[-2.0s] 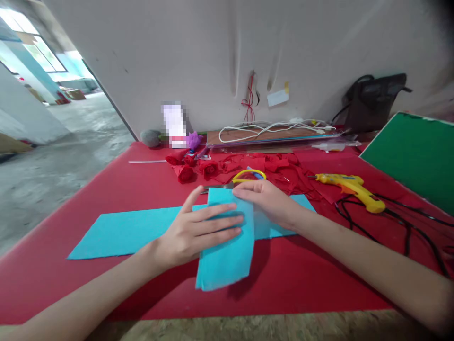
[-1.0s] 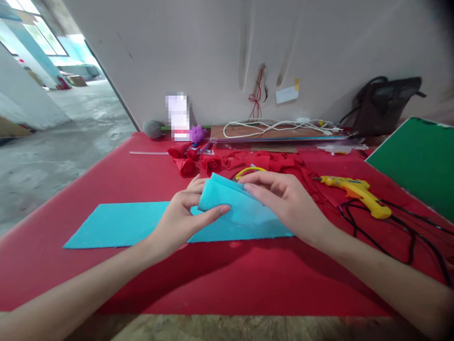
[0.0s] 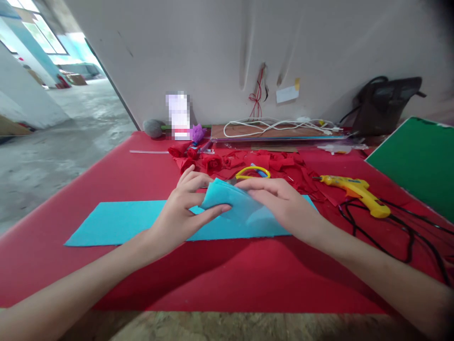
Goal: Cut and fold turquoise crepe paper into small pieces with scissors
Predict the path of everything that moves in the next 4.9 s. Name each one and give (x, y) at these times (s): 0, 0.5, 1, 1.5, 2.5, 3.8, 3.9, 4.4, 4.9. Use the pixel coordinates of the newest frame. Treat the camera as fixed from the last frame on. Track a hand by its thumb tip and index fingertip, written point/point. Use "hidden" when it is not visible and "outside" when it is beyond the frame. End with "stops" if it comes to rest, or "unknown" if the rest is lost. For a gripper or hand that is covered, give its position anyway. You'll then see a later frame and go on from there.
small folded turquoise crepe paper: (228, 201) (227, 201) (228, 197) (227, 191) (229, 191) (224, 283) (229, 279) (253, 240) (243, 254)
left hand: (227, 206)/(218, 215) (227, 207)/(217, 218) (229, 208)/(217, 217) (232, 205)/(230, 218) (222, 193)/(214, 209) (220, 262)/(189, 254) (214, 260)/(187, 266) unknown
right hand: (250, 192)/(229, 194) (247, 191)/(227, 195) (244, 190)/(228, 190) (244, 183)/(236, 182) (236, 191)/(233, 180) (222, 248)/(237, 257) (227, 246)/(249, 252) (253, 218)/(266, 229) (249, 236)/(254, 245)

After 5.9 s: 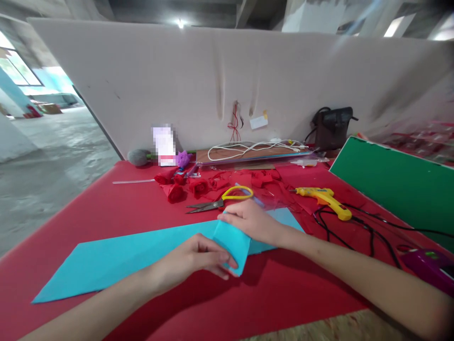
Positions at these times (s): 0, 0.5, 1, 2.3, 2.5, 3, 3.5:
small folded turquoise crepe paper: (231, 246) (220, 187) stops
long turquoise crepe paper sheet: (174, 242) (174, 242) (174, 242) (219, 285) (219, 290) (213, 292) (211, 290)
left hand: (231, 257)/(237, 269) (214, 273)/(220, 291) (211, 261)/(223, 254) (203, 281)/(218, 260) (200, 312)/(215, 281) (197, 316)/(204, 298) (196, 310)/(202, 300)
right hand: (220, 214)/(240, 222) (213, 175)/(215, 171) (241, 206)/(237, 201) (256, 286)/(247, 257) (252, 294)/(242, 263) outside/(237, 292) (250, 321)/(247, 303)

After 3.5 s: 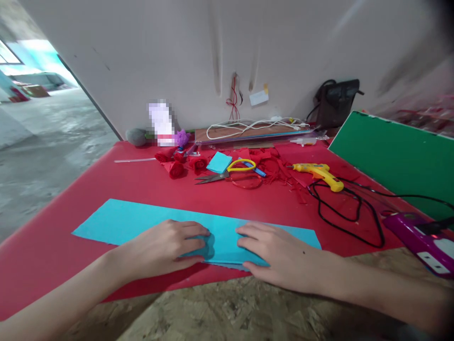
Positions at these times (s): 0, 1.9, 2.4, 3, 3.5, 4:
long turquoise crepe paper sheet: (211, 239) (185, 216) (189, 228) (194, 236) (174, 222) (156, 228)
right hand: (245, 265)/(243, 254) (254, 196)/(244, 197) (258, 195)/(247, 197) (240, 237)/(231, 217) (244, 182)/(233, 171) (247, 176)/(232, 166)

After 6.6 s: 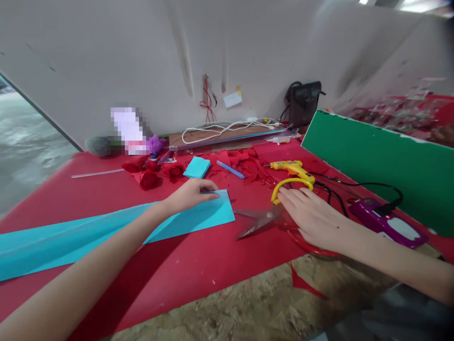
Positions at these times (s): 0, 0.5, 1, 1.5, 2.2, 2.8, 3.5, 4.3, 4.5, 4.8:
scissors with yellow and red handles: (273, 217) (271, 211) (266, 221) (266, 222) (266, 219) (263, 220) (265, 217) (258, 218) stops
right hand: (298, 215)/(279, 197) (291, 215)/(276, 198) (290, 221)/(270, 207) (286, 219)/(270, 209) (282, 215)/(273, 210) (284, 216)/(269, 210) (280, 211)/(276, 211) (277, 218)/(265, 213) (277, 213)/(267, 214) (276, 217)/(263, 210)

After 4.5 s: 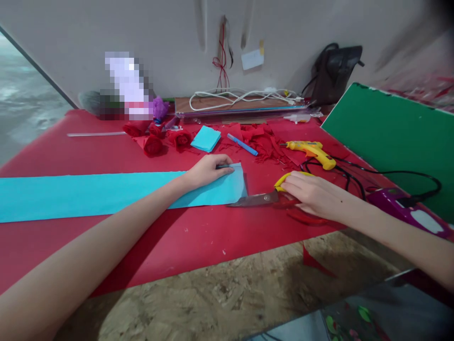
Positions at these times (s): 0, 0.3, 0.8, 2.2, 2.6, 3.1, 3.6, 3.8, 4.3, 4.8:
long turquoise crepe paper sheet: (126, 192) (126, 193) (127, 192) (126, 195) (125, 193) (122, 194) (121, 194) (121, 194) (122, 195) (118, 197)
scissors with yellow and red handles: (273, 196) (269, 197) (268, 196) (274, 196) (268, 197) (266, 196) (260, 197) (259, 197) (251, 200) (250, 202)
left hand: (234, 170)/(231, 171) (234, 170)/(231, 170) (234, 169)/(231, 170) (230, 178)/(225, 187) (233, 177)/(238, 182) stops
right hand: (292, 193)/(281, 193) (290, 197)/(277, 189) (281, 194)/(277, 192) (291, 194)/(281, 190) (286, 197)/(275, 191) (286, 191)/(275, 189) (278, 191)/(269, 191) (279, 195)/(268, 192) (271, 196)/(262, 193) (271, 200)/(263, 197)

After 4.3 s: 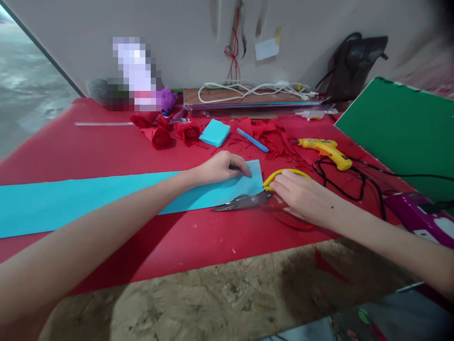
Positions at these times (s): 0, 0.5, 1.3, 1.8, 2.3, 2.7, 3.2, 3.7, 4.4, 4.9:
long turquoise crepe paper sheet: (131, 187) (127, 188) (122, 190) (119, 190) (116, 191) (116, 192) (114, 193) (131, 193) (159, 206) (170, 208)
scissors with yellow and red handles: (261, 198) (261, 200) (252, 202) (247, 204) (243, 204) (242, 202) (241, 203) (262, 200) (266, 198) (277, 198)
left hand: (243, 174)/(250, 178) (241, 173)/(251, 178) (241, 174)/(251, 178) (242, 174)/(250, 178) (240, 174)/(251, 178) (240, 173)/(251, 178) (240, 174)/(251, 178) (256, 170)/(267, 170) (232, 170)/(229, 169) (244, 170)/(242, 170)
right hand: (283, 194)/(273, 191) (283, 199)/(274, 196) (274, 202)/(268, 199) (268, 202)/(266, 204) (263, 211)/(260, 206) (264, 209)/(256, 202) (261, 210)/(256, 203) (277, 207)/(272, 196) (279, 203)/(277, 191) (295, 202)/(285, 188)

